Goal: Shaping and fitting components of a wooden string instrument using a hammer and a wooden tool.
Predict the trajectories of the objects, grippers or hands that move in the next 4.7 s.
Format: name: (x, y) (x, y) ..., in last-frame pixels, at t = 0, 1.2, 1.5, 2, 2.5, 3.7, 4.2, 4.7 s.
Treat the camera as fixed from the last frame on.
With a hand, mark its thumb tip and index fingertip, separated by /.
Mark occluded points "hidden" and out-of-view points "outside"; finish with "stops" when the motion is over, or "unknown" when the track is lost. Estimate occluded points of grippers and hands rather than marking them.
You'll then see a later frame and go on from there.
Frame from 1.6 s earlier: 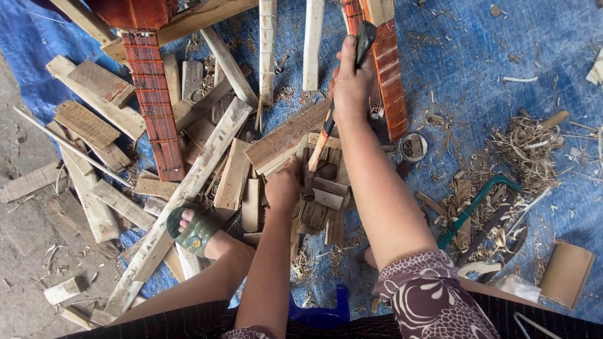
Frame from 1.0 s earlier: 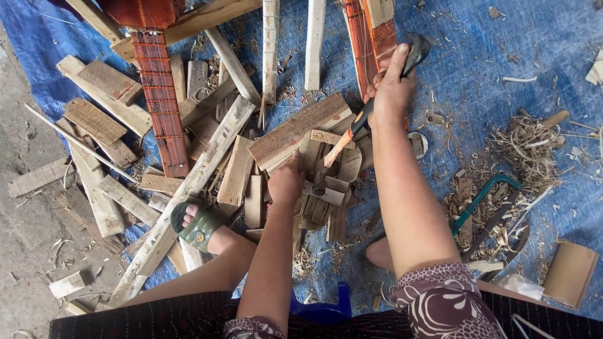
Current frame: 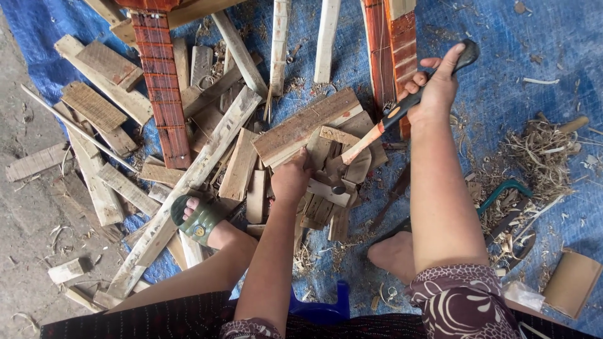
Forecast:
claw hammer with black and orange handle: (392, 117) (352, 115) (343, 112) (351, 126) (446, 193) (427, 219) (422, 220) (421, 222)
guitar-shaped wooden body with orange paint: (333, 169) (332, 172) (331, 171) (333, 170) (335, 171) (342, 151) (385, 133) (383, 131)
left hand: (308, 171)/(305, 151) (312, 171)/(305, 150) (311, 171)/(305, 149) (308, 169)/(305, 148) (313, 170)/(306, 151) (316, 192)/(314, 164) (321, 206)/(351, 175) (323, 213)/(350, 181)
right hand: (459, 46)/(426, 65) (367, 37)/(355, 54) (349, 39)/(341, 55) (368, 58)/(350, 70) (504, 140)/(473, 145) (440, 188)/(438, 188) stops

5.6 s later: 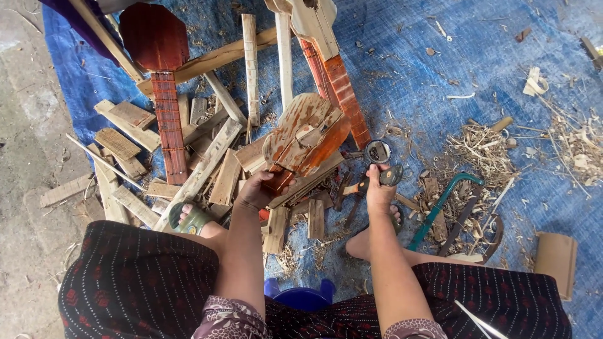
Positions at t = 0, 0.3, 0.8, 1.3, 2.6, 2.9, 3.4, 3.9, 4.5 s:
claw hammer with black and orange handle: (363, 186) (332, 168) (327, 167) hidden (354, 149) (322, 159) (336, 190) (356, 157) (317, 162)
guitar-shaped wooden body with orange paint: (306, 139) (299, 132) (294, 129) (334, 154) (302, 131) (245, 112) (262, 123) (275, 134) (261, 133)
left hand: (272, 176)/(286, 168) (266, 161)/(280, 160) (253, 162)/(272, 160) (284, 166)/(296, 142) (282, 113)/(276, 113) (234, 128)/(232, 126) (247, 147)/(238, 126) (255, 148)/(259, 141) (244, 148)/(249, 138)
right hand: (373, 165)/(375, 166) (326, 175)/(332, 169) (363, 131)/(366, 117) (384, 135)/(383, 123) (377, 133)/(377, 124) (338, 164)/(339, 165) (339, 183)/(334, 190) (341, 168)/(359, 124) (306, 172)/(310, 132)

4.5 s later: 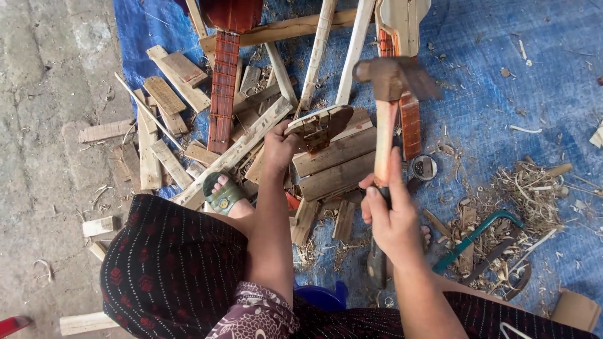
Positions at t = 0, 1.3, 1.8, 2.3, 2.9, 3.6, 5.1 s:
claw hammer with black and orange handle: (382, 179) (390, 193) (375, 192) (413, 192) (368, 211) (364, 202) (387, 212)
guitar-shaped wooden body with orange paint: (320, 127) (331, 127) (332, 130) (329, 131) (315, 152) (313, 153) (321, 144)
left hand: (298, 138)/(306, 130) (304, 139)/(311, 131) (307, 143)/(312, 135) (304, 150)/(304, 143) (301, 167)/(290, 161) (301, 173)/(291, 173) (303, 154)/(299, 154)
right hand: (374, 190)/(395, 151) (384, 199)/(405, 160) (372, 200)/(389, 167) (407, 195)/(433, 165) (366, 202)/(376, 186) (363, 192)/(370, 177) (385, 204)/(398, 195)

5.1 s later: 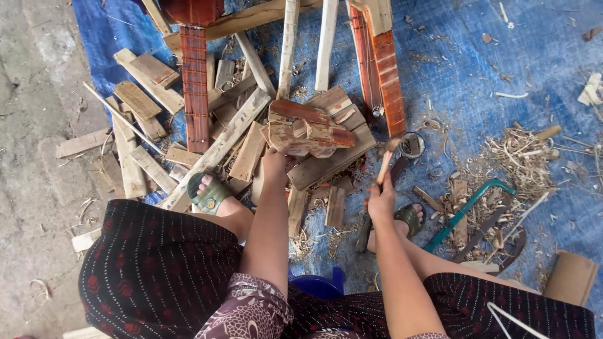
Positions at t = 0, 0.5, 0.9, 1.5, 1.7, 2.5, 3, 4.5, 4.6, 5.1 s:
claw hammer with black and orange handle: (379, 191) (362, 212) (353, 216) (353, 212) (355, 215) (346, 167) (341, 153) (392, 174) (385, 183) (363, 188)
guitar-shaped wooden body with orange paint: (304, 130) (291, 125) (301, 126) (306, 123) (304, 136) (305, 139) (305, 139) (329, 149) (318, 145) (299, 143)
left hand: (288, 142)/(284, 143) (268, 147)/(269, 147) (273, 147)/(276, 144) (275, 143)/(276, 141) (279, 150)/(280, 149) (289, 155)/(283, 160) (291, 155)/(285, 160) (359, 162)/(357, 159) (343, 135)/(342, 138) (265, 141)/(267, 144)
right hand: (375, 184)/(387, 173) (353, 212)/(368, 198) (348, 218)/(358, 203) (337, 219)/(359, 197) (346, 214)/(365, 206) (347, 174)/(357, 156) (353, 160)/(364, 137) (388, 173)/(403, 157) (373, 184)/(391, 168) (367, 182)/(378, 172)

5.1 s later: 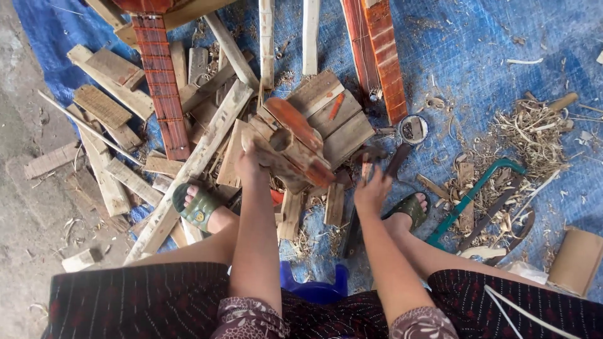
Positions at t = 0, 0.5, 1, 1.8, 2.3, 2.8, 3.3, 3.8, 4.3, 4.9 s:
claw hammer with black and orange handle: (360, 200) (354, 192) (354, 192) (354, 192) (354, 192) (354, 192) (354, 192) (354, 192) (354, 192) (374, 202)
small orange wood sliver: (336, 105) (330, 122) (323, 139) (321, 139) (321, 138) (320, 137) (319, 136) (318, 135) (320, 136) hidden
left hand: (249, 144)/(252, 147) (264, 139)/(256, 139) (281, 134)/(274, 130) (307, 167)/(304, 159) (304, 159)/(307, 157) (306, 157)/(305, 155) (314, 159)/(307, 155) stops
right hand: (365, 179)/(376, 167) (329, 107)/(339, 95) (318, 153)/(331, 135) (320, 155)/(326, 142) (319, 153)/(324, 145) (319, 148)/(323, 141) (320, 142)/(321, 138) (319, 143)/(320, 139) (346, 153)/(352, 145) (375, 184)/(373, 183)

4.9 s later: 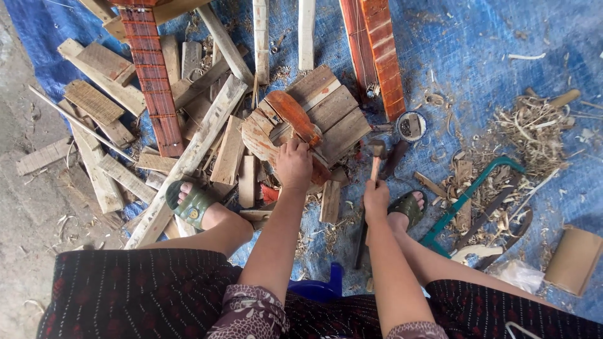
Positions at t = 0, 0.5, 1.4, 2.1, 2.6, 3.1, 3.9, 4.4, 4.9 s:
claw hammer with black and orange handle: (370, 201) (345, 191) (348, 188) (344, 188) (360, 209) (360, 222) stops
guitar-shaped wooden body with orange paint: (282, 130) (283, 130) (283, 130) (283, 129) (282, 130) (282, 132) (318, 135) (304, 139) (296, 118)
left hand: (308, 154)/(307, 151) (309, 153)/(307, 150) (308, 154)/(306, 151) (306, 151)/(305, 151) (324, 173)/(312, 151) (322, 163)/(318, 141) (231, 111)/(254, 117) (239, 108)/(249, 107) (298, 118)/(288, 102)
right hand: (373, 181)/(371, 180) (337, 178)/(340, 184) (343, 175)/(344, 179) (337, 175)/(339, 179) (367, 180)/(360, 181) (359, 192)/(355, 194) stops

